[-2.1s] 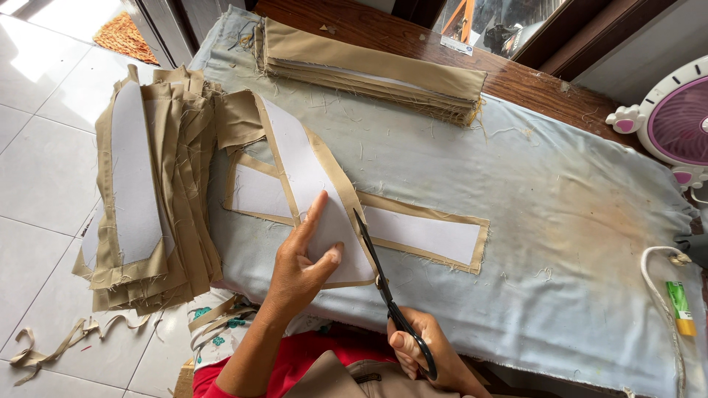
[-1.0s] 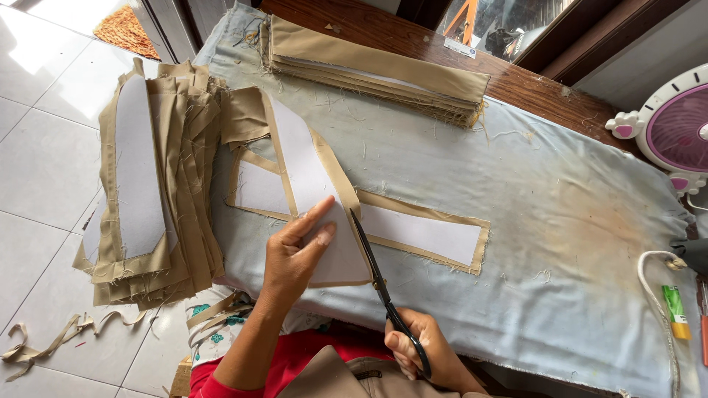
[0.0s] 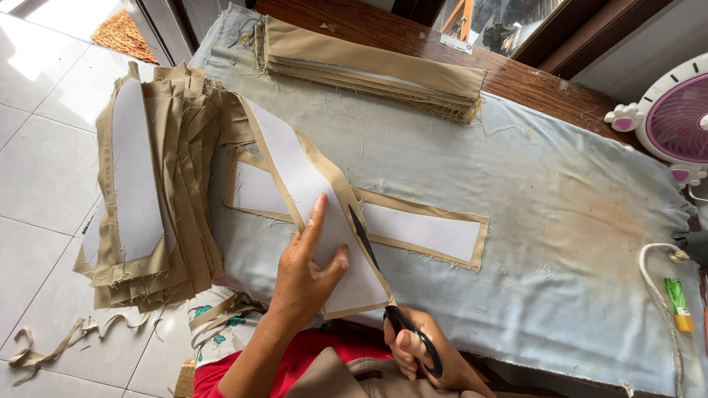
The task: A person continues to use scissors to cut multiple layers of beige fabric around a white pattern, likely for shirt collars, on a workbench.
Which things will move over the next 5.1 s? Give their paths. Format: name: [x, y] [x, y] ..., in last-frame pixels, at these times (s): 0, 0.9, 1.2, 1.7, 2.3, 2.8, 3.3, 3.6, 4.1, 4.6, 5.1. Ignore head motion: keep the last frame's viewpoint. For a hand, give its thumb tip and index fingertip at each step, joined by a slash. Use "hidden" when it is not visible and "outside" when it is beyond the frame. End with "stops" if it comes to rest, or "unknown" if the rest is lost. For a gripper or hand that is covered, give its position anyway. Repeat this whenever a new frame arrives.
black scissors: [393, 310] [393, 308] [390, 303] [381, 281] [381, 276] [378, 276] [384, 286] [383, 288] [377, 283] [385, 292] [385, 291]
beige collar piece with white interfacing: [306, 182] [310, 191] [309, 191] [312, 167] [331, 172] [325, 176] [337, 192] [337, 194] [335, 204] [341, 216] [345, 223]
left hand: [340, 254]/[323, 197] [347, 269]/[336, 213] [346, 269]/[332, 214] [337, 228]/[334, 171] [347, 238]/[333, 174] [338, 209]/[338, 180] [344, 232]/[332, 169] [344, 233]/[332, 169] [335, 214]/[332, 181] [343, 232]/[325, 171] [340, 220]/[322, 176]
right hand: [398, 334]/[394, 344] [392, 330]/[385, 338] [383, 327]/[389, 338] [382, 324]/[391, 335] [379, 313]/[389, 327] [375, 317]/[388, 331] [383, 318]/[384, 329] [376, 315]/[388, 330] [376, 321]/[385, 331] [372, 318]/[384, 327] [370, 315]/[381, 330]

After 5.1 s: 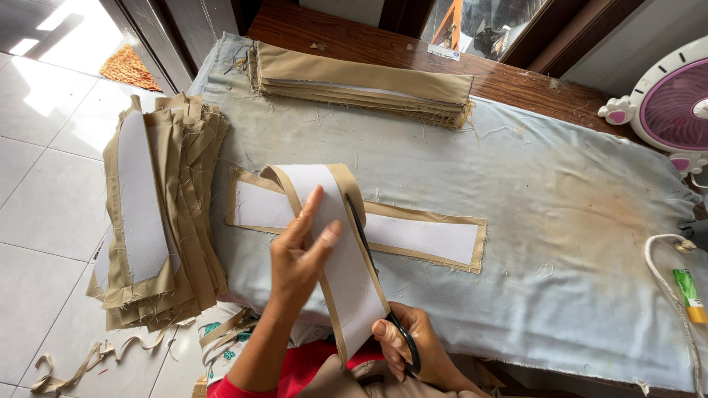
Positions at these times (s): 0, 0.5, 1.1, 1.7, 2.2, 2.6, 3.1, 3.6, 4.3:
black scissors: [385, 298] [381, 276] [375, 265] [374, 278] stops
beige collar piece with white interfacing: [341, 234] [343, 249] [347, 256] [343, 270] [339, 275] [341, 281] stops
left hand: [335, 232]/[316, 190] [336, 247]/[317, 183] [339, 246]/[317, 183] [327, 251]/[314, 184] [322, 252]/[301, 186] stops
right hand: [372, 323]/[384, 337] [377, 324]/[379, 329] [376, 322]/[384, 337] [394, 330]/[378, 336] [384, 331]/[370, 331] [379, 332]/[369, 331] [378, 332]/[367, 334] [378, 329]/[368, 330] [378, 332]/[377, 334]

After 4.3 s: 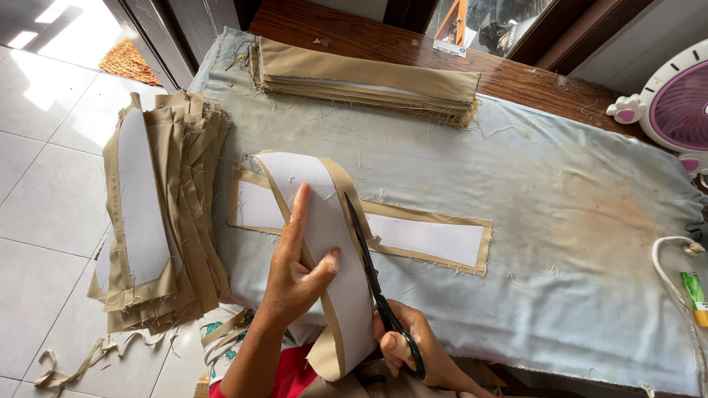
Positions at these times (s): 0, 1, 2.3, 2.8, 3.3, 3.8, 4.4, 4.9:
black scissors: [375, 285] [373, 283] [374, 278] [375, 277] [376, 277] [382, 272] stops
beige collar piece with white interfacing: [347, 287] [346, 294] [346, 302] [348, 304] [349, 306] [351, 309] [354, 316] [354, 317]
left hand: [328, 256]/[306, 188] [322, 253]/[304, 186] [334, 256]/[313, 191] [335, 251]/[317, 197] [338, 258]/[315, 198] [344, 264]/[328, 205] [350, 269]/[339, 209] [349, 269]/[339, 208]
right hand: [383, 338]/[381, 337] [380, 332]/[375, 333] [373, 321]/[381, 333] [375, 327]/[374, 332] [370, 319]/[380, 334] [383, 313]/[383, 326] [389, 310]/[382, 324] [380, 309]/[383, 326]

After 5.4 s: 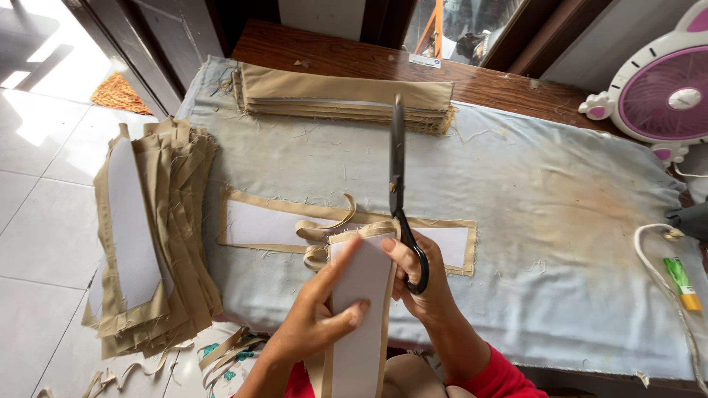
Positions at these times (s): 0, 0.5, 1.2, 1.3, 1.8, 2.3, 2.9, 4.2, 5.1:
black scissors: [397, 201] [419, 180] [374, 253] [375, 264] [373, 257] stops
beige collar piece with white interfacing: [356, 332] [284, 206] [232, 192] [229, 189] [231, 199] [229, 198] [233, 196] [240, 203] [242, 206]
left hand: [362, 308]/[354, 238] [278, 193]/[283, 163] [294, 174]/[317, 178] [289, 170]/[313, 172] [303, 181]/[336, 188] [301, 181]/[321, 200] [304, 185]/[329, 189] [312, 202]/[339, 205] [320, 213]/[344, 212]
right hand: [386, 242]/[401, 262] [386, 224]/[396, 234] [375, 297]/[371, 292] [381, 312]/[377, 310] [377, 301]/[375, 302] [373, 298]/[373, 303] [367, 298]/[373, 305] stops

